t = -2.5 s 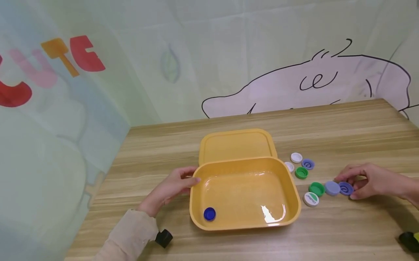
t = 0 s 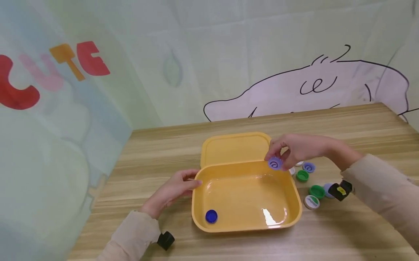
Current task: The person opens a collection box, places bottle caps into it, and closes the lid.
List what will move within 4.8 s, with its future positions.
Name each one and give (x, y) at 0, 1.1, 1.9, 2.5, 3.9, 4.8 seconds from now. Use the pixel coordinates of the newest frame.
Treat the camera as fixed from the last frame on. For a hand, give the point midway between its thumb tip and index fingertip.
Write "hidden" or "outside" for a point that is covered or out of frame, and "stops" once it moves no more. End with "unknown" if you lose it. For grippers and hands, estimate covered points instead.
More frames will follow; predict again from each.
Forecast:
purple bottle cap with black spiral: (275, 164) (238, 171) (220, 192) (215, 199) stops
right hand: (264, 166) (230, 174) (211, 195) (206, 201) (216, 185) (244, 167)

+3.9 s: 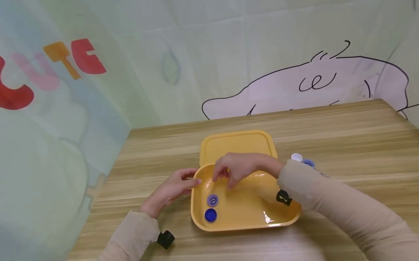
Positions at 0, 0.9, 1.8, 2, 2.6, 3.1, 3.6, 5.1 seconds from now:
right hand: (215, 184) (243, 166) (269, 167) (274, 167) (296, 172) (312, 179) (316, 184) (316, 183)

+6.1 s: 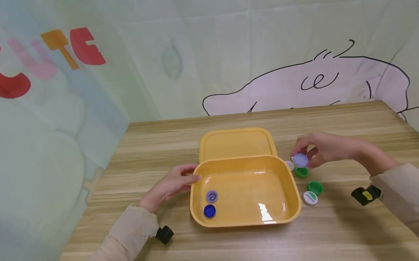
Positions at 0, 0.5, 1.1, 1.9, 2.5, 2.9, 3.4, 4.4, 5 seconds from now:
plain lavender bottle cap: (301, 159) (283, 158) (261, 159) (240, 164) (229, 172) (225, 178) (225, 186) (213, 186) (210, 189)
right hand: (288, 164) (271, 162) (251, 162) (231, 166) (221, 174) (217, 179) (217, 189) (206, 188) (203, 190)

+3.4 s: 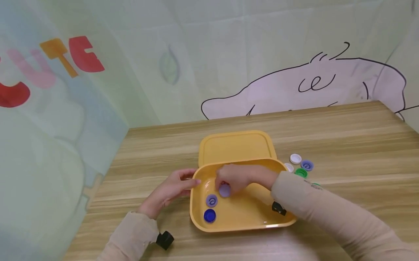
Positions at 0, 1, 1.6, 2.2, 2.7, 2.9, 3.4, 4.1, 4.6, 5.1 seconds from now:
plain lavender bottle cap: (225, 190) (212, 190) (209, 193) stops
right hand: (216, 192) (205, 192) (203, 194) (212, 187) (220, 176) (224, 173) (234, 169) (260, 165) (278, 163) (291, 163)

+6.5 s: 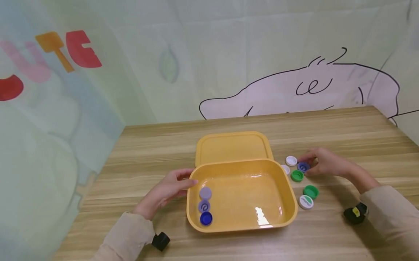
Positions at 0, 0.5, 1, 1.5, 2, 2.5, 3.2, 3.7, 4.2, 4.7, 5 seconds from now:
purple bottle cap with black spiral: (303, 167) (302, 163) (296, 155) (282, 148) (263, 146) (246, 151) (233, 158) (221, 171) (218, 188) (217, 188) (215, 186)
right hand: (291, 168) (291, 165) (284, 157) (270, 150) (251, 150) (236, 153) (222, 159) (211, 172) (212, 191) (211, 190) (207, 189)

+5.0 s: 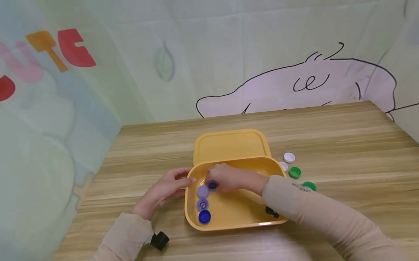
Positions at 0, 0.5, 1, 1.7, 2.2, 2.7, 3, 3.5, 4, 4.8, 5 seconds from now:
right hand: (205, 188) (200, 186) (204, 185) (212, 182) (223, 171) (236, 163) (245, 162) (256, 158) (269, 158) (280, 158) (278, 159)

